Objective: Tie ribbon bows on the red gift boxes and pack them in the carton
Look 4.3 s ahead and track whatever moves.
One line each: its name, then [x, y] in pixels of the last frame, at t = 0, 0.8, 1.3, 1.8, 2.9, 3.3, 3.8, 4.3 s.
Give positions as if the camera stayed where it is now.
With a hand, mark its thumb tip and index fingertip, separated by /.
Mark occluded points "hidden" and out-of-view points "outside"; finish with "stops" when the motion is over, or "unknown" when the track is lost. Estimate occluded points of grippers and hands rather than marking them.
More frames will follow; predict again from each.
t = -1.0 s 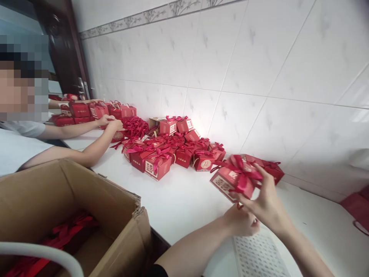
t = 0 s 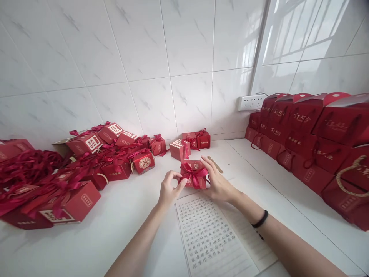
left hand: [185, 176]/[182, 178] [183, 179]/[185, 180] [188, 187]/[190, 192] [185, 185]/[183, 192] [185, 173]/[182, 180] [184, 173]/[181, 180] stops
right hand: [200, 185]/[199, 158] [200, 185]/[200, 158] [201, 185]/[200, 158] [205, 167]/[203, 168] [205, 166]/[210, 176] stops

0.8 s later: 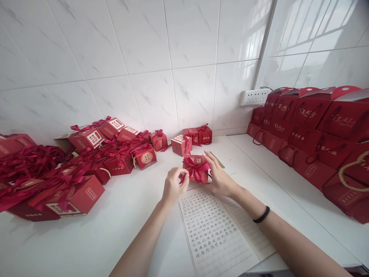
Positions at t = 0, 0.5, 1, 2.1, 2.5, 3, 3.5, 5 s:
left hand: [185, 174]/[187, 175] [190, 182]/[192, 187] [188, 180]/[185, 187] [188, 168]/[184, 175] [186, 168]/[183, 175] stops
right hand: [202, 180]/[202, 153] [203, 180]/[202, 154] [207, 163]/[205, 164] [208, 161]/[212, 171] [209, 162]/[213, 171] [209, 161]/[214, 171] [211, 161]/[212, 168] [191, 188]/[188, 190]

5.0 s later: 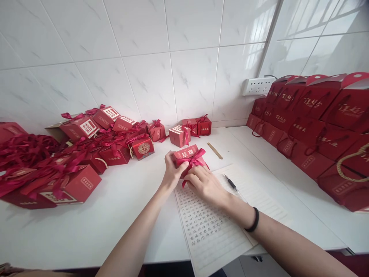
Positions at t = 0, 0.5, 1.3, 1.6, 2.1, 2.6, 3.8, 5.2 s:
right hand: [188, 177]/[185, 180] [184, 185]/[181, 188] [185, 195]/[182, 195] [199, 163]/[206, 157] [197, 158]/[202, 163] [198, 156]/[205, 162] [194, 157]/[202, 149] [194, 172]/[212, 138]

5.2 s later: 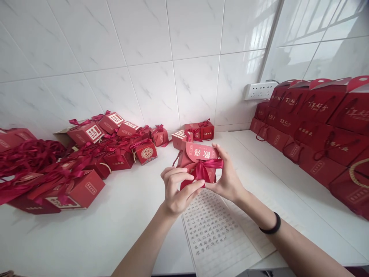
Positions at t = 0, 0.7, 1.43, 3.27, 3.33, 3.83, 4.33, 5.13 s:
clear pen with black grip: [241, 197] [241, 197] [241, 197] hidden hidden [248, 193] [259, 231] [328, 247]
red gift box with lettered lid, ribbon bow and red cord: [198, 164] [197, 165] [68, 185] hidden hidden hidden hidden hidden
left hand: [202, 184]/[203, 181] [191, 176]/[180, 141] outside/[75, 178] unknown
right hand: [198, 179]/[216, 144] [199, 181]/[214, 141] [227, 178]/[239, 183] unknown

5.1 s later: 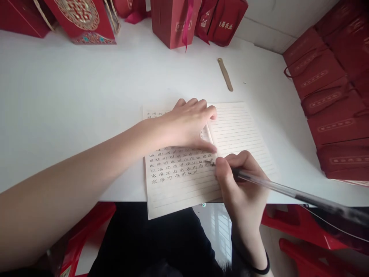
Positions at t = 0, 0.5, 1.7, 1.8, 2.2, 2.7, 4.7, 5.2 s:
clear pen with black grip: [283, 190] [271, 182] [271, 183] [271, 183] [271, 185] [270, 186] [256, 171] [256, 172]
left hand: [214, 139]/[212, 123] [218, 143]/[214, 124] [215, 150]/[215, 121] [216, 149]/[216, 121] [219, 138]/[215, 120] [208, 134]/[206, 115] unknown
right hand: [218, 159]/[226, 175] [220, 161]/[228, 183] [222, 162]/[227, 182] [222, 162]/[227, 182] [224, 163]/[229, 182] [223, 165]/[232, 185] [230, 157]/[226, 175] [232, 158]/[228, 175]

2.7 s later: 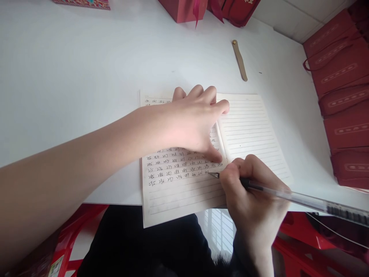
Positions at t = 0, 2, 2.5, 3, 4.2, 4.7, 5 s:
clear pen with black grip: [291, 197] [272, 176] [272, 177] [275, 182] [204, 113] stops
red gift box with ribbon bow and gold cord: hidden hidden hidden hidden [191, 2] [187, 24] outside
right hand: [232, 167]/[243, 192] [250, 161]/[238, 180] [250, 161]/[241, 180] [252, 163]/[234, 182] [272, 75]/[255, 59] [214, 24]/[212, 25] [187, 46]/[209, 29]

